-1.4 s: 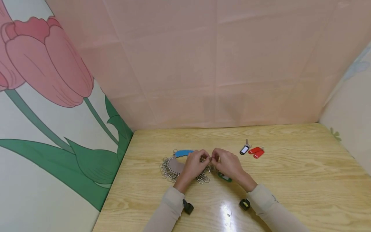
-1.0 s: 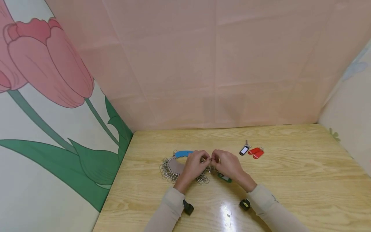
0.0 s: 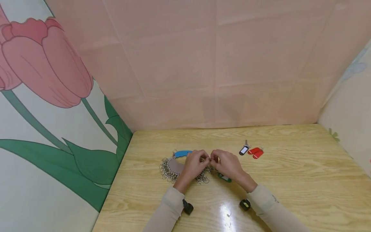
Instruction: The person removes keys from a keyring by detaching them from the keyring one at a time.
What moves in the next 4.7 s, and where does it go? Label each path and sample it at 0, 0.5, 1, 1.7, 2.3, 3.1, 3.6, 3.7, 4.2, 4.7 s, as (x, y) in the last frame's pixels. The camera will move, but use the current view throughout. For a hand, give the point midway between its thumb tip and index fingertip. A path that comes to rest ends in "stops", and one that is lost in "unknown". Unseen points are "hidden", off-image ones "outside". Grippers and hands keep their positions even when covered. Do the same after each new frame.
light green key tag: hidden hidden hidden (213, 164) (215, 163) (220, 161) (223, 159) (224, 158) (228, 156) (233, 154)
left hand: (216, 158) (216, 158) (215, 158) (213, 159) (211, 159) (208, 160) (207, 160) stops
right hand: (219, 161) (219, 162) (220, 161) (222, 160) (225, 158) (230, 155) (233, 153) (234, 152) (238, 150) (243, 148)

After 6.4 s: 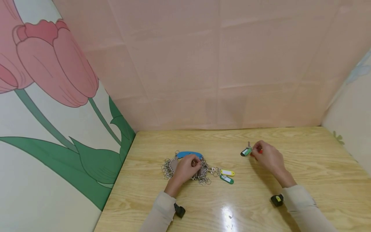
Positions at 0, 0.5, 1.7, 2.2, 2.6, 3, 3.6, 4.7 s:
left hand: (207, 164) (207, 165) (208, 166) (209, 165) (211, 165) (213, 165) (219, 165) (224, 168)
right hand: (261, 150) (265, 152) (262, 153) (256, 153) (251, 155) (247, 156) (239, 160) (228, 172)

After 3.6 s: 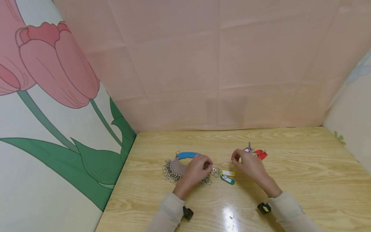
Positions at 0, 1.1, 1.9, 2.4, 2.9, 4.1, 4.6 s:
right hand: (240, 160) (228, 172) (227, 172) (226, 168) stops

